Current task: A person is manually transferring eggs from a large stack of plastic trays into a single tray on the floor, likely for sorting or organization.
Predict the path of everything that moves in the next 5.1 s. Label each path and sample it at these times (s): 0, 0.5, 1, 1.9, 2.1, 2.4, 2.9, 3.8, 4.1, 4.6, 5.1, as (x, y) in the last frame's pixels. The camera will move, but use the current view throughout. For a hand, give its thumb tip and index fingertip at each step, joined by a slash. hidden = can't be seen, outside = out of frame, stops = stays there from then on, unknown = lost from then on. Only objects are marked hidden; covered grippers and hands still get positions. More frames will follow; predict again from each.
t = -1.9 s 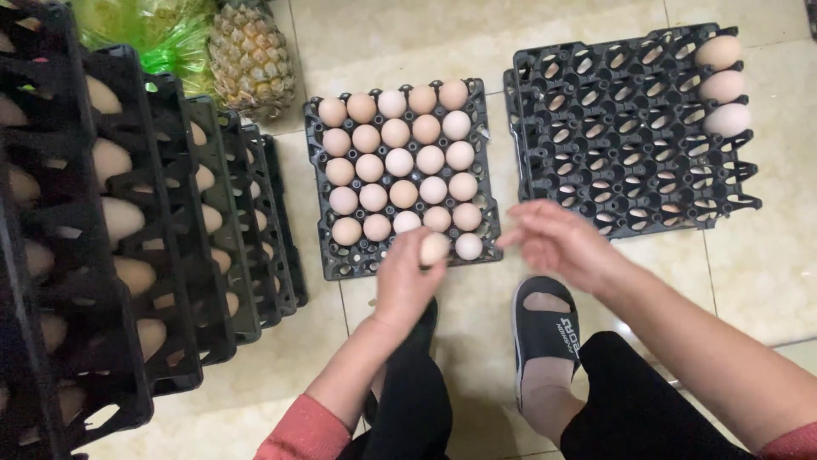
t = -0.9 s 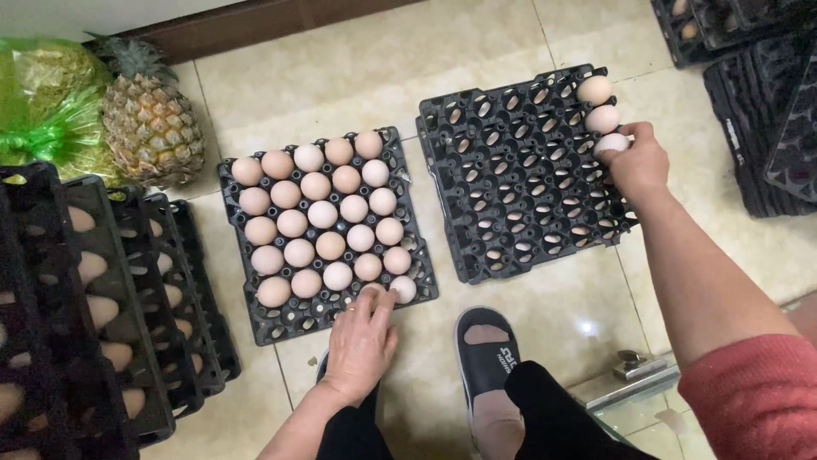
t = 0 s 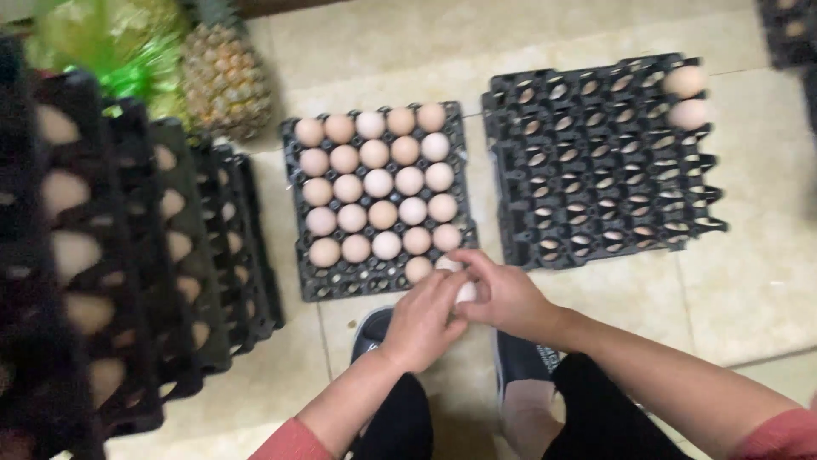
pale pinkish egg: (465, 293) (394, 285) (383, 280) stops
light brown egg: (688, 114) (688, 114) (687, 118) (568, 171) (475, 252) (437, 299) (357, 283) hidden hidden (352, 286) (352, 286)
light brown egg: (684, 82) (684, 82) (684, 82) (684, 82) (684, 82) (684, 82) (684, 82) (674, 100) (646, 104) (434, 303) (330, 299)
left hand: (464, 317)/(468, 274) (398, 298)/(394, 272) (406, 297)/(397, 258) (436, 281)/(435, 245) (455, 298)/(451, 248) (441, 316)/(442, 281) (367, 297)/(358, 274) (380, 292)/(369, 256) (386, 281)/(384, 253) (436, 330)/(434, 287) (341, 314)/(327, 287)
right hand: (459, 315)/(456, 261) (507, 233)/(504, 203) (683, 120)/(705, 102) (596, 169)/(577, 155) (491, 260)/(485, 223) (421, 319)/(419, 261) (476, 248)/(469, 214) (665, 109)/(678, 88) (671, 97)/(658, 86) (426, 331)/(414, 272) (448, 299)/(439, 260)

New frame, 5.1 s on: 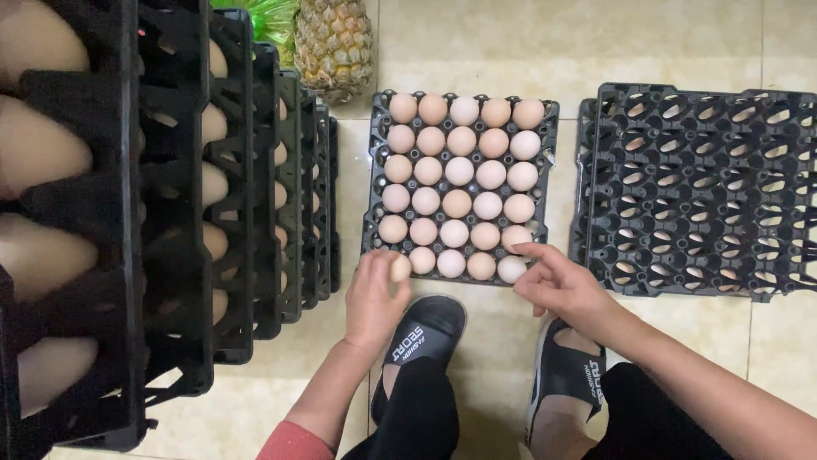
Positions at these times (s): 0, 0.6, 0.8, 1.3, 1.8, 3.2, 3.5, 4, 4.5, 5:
black plastic egg tray: (709, 190) (709, 190) (688, 193) (708, 195) (523, 183) (476, 188) stops
light brown egg: hidden hidden hidden hidden hidden (628, 265) (626, 265) (595, 284) (496, 309) (380, 265)
left hand: (404, 283)/(396, 254) (409, 274)/(399, 244) (419, 275)/(412, 241) (443, 275)/(437, 241) (429, 256)/(401, 215) (496, 289)/(502, 257) (508, 307)/(522, 276) (550, 329)/(579, 280) (496, 328)/(497, 291) (394, 276)/(377, 254)
right hand: (520, 291)/(515, 250) (776, 205)/outside (800, 234)/outside outside (630, 241)/(631, 236) (635, 280)/(631, 250) (634, 276)/(631, 248) (587, 308)/(593, 270) (533, 336)/(526, 300) (581, 295)/(583, 271)

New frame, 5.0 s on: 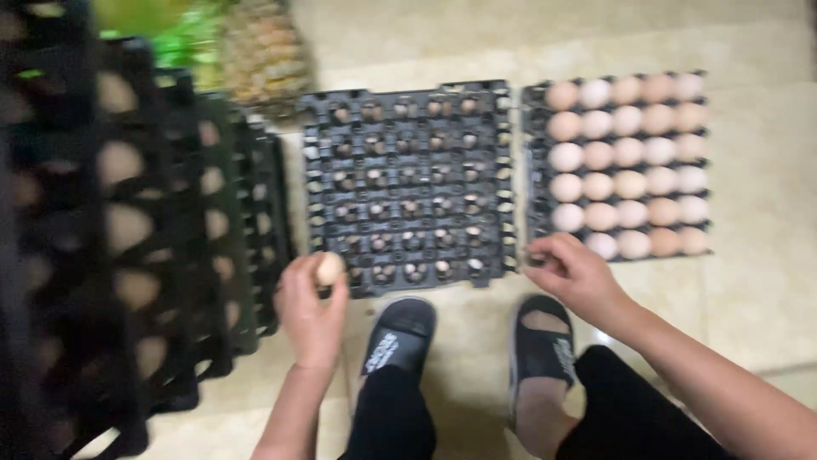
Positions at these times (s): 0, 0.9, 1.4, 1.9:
pale pinkish egg: (600, 245) (604, 248) (502, 282) (360, 231)
left hand: (345, 278)/(323, 258) (422, 287)/(420, 259) (485, 313)/(506, 271) (369, 248)/(354, 213)
right hand: (528, 275)/(529, 252) (603, 267)/(612, 232) (501, 313)/(497, 275) (513, 293)/(506, 262)

